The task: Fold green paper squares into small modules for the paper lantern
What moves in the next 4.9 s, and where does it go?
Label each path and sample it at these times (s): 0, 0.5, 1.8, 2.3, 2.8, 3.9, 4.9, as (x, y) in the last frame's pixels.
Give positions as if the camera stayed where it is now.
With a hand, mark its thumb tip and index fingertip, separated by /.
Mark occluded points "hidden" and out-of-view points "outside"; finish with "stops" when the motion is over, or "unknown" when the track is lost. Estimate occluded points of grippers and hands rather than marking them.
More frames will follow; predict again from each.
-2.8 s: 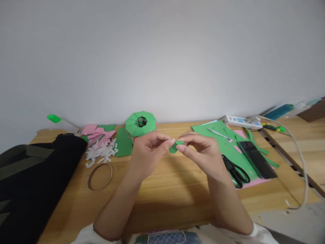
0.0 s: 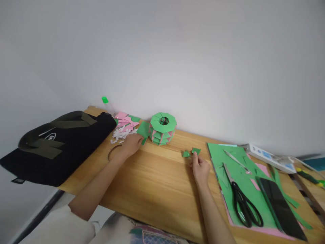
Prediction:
green rectangular paper sheet: (144, 131) (137, 103) (177, 129) (175, 129) (172, 124) (187, 130) (187, 133)
left hand: (145, 139)/(144, 134) (142, 124)/(143, 124) (175, 130)/(177, 132) (170, 126)/(171, 126) (165, 123)/(168, 124) (180, 141)/(182, 130) (183, 143)/(183, 136)
right hand: (194, 151)/(190, 163) (191, 142)/(182, 143) (192, 142)/(195, 124) (200, 131)/(200, 129) (193, 135)/(201, 122) (197, 136)/(196, 134) (200, 142)/(199, 136)

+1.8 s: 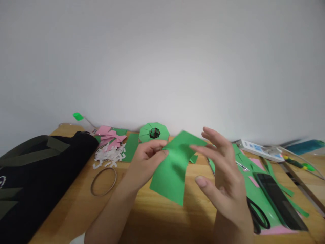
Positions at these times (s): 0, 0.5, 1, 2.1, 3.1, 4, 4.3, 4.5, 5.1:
green rectangular paper sheet: (174, 163) (171, 162) (167, 157) (188, 162) (190, 172) (189, 172) (189, 172) (191, 171) (191, 166)
left hand: (170, 151)/(173, 154) (163, 148)/(164, 146) (157, 143)/(160, 142) (178, 166)/(179, 150) (184, 171)/(182, 164) (187, 170)/(181, 164) (186, 170)/(179, 163) (185, 166)/(180, 158) (185, 158)/(183, 153)
right hand: (194, 169)/(194, 146) (201, 150)/(200, 146) (193, 156)/(200, 137) (198, 159)/(197, 156) (204, 170)/(204, 168) (205, 166)/(207, 167) (204, 166)/(204, 169) (208, 162)/(208, 163) (208, 155)/(208, 159)

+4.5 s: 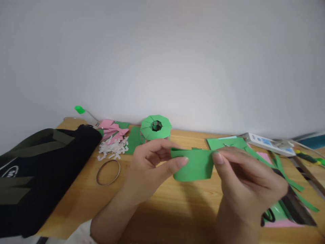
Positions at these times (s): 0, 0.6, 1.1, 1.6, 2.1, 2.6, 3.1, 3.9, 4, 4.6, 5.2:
green rectangular paper sheet: (192, 164) (193, 158) (180, 157) (183, 158) (186, 179) (186, 176) (210, 165) (189, 159) (189, 163) (186, 155) (190, 148)
left hand: (187, 159)/(181, 151) (187, 151)/(184, 146) (173, 146)/(171, 147) (170, 145)/(172, 146) (180, 159)/(183, 168) (181, 157)/(183, 166) (165, 137)/(167, 140) (187, 153)/(184, 157) (194, 162)/(190, 153) (191, 156)/(187, 156) (180, 143)/(170, 127)
right hand: (212, 154)/(212, 156) (212, 148)/(212, 151) (200, 159)/(201, 168) (204, 164)/(207, 173) (190, 162)/(189, 164) (205, 160)/(206, 158) (220, 149)/(224, 152) (196, 151)/(194, 152) (194, 154)/(194, 156) (195, 157)/(195, 153) (205, 146)/(208, 149)

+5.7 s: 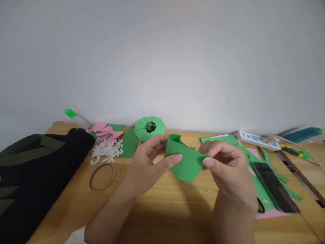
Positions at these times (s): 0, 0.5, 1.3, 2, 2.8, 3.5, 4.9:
green rectangular paper sheet: (185, 159) (185, 155) (190, 167) (192, 173) (186, 173) (188, 170) (176, 182)
left hand: (182, 156)/(181, 141) (173, 145)/(176, 140) (180, 158)/(184, 165) (184, 162)/(186, 168) (178, 152)/(178, 160) (180, 157)/(180, 155) (179, 157)/(183, 165)
right hand: (200, 158)/(208, 160) (208, 143)/(211, 144) (191, 158)/(191, 155) (191, 159)/(195, 161) (189, 162)/(191, 167) (192, 155)/(195, 161) (194, 158)/(194, 164)

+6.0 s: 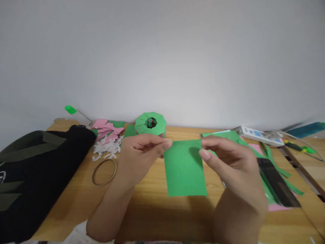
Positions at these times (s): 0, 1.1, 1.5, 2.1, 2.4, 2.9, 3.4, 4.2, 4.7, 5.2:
green rectangular paper sheet: (185, 167) (177, 149) (179, 153) (177, 158) (177, 158) (176, 158) (176, 157) (177, 159) (175, 156) (173, 154)
left hand: (171, 142)/(171, 144) (181, 150)/(177, 143) (180, 153)/(181, 143) (180, 150)/(177, 154) (182, 150)/(179, 156) (182, 149)/(178, 156) (179, 146)/(178, 156) (181, 151)/(180, 157) (175, 146)/(176, 152) (171, 142)/(169, 147)
right hand: (197, 152)/(195, 149) (188, 158)/(187, 136) (174, 164)/(180, 140) (183, 159)/(185, 155) (180, 159)/(182, 153) (182, 159)/(184, 155) (181, 158)/(183, 151) (195, 149)/(197, 150) (187, 153)/(189, 153) (191, 153)/(192, 157)

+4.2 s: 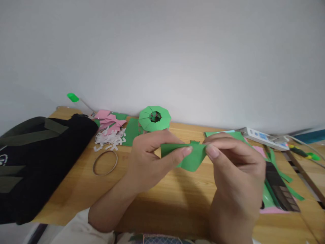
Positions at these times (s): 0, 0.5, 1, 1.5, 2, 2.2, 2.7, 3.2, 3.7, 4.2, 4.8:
green rectangular paper sheet: (185, 155) (183, 151) (180, 149) (181, 170) (183, 179) (179, 178) (174, 162) (189, 149) (185, 149) (189, 137) (196, 142)
left hand: (190, 146)/(188, 153) (184, 141)/(184, 147) (180, 137)/(177, 142) (181, 160)/(185, 168) (181, 161)/(184, 156) (188, 164)/(186, 173) (172, 146)/(173, 156) (183, 143)/(182, 122) (182, 140)/(180, 122) (182, 140)/(165, 105) (177, 140)/(181, 138)
right hand: (205, 146)/(208, 147) (196, 149)/(199, 149) (200, 149)/(201, 154) (189, 164)/(187, 171) (191, 169)/(190, 178) (188, 170)/(187, 177) (205, 158)/(201, 166) (195, 143)/(193, 146) (192, 154)/(191, 139) (190, 153)/(197, 151) (253, 144)/(202, 132)

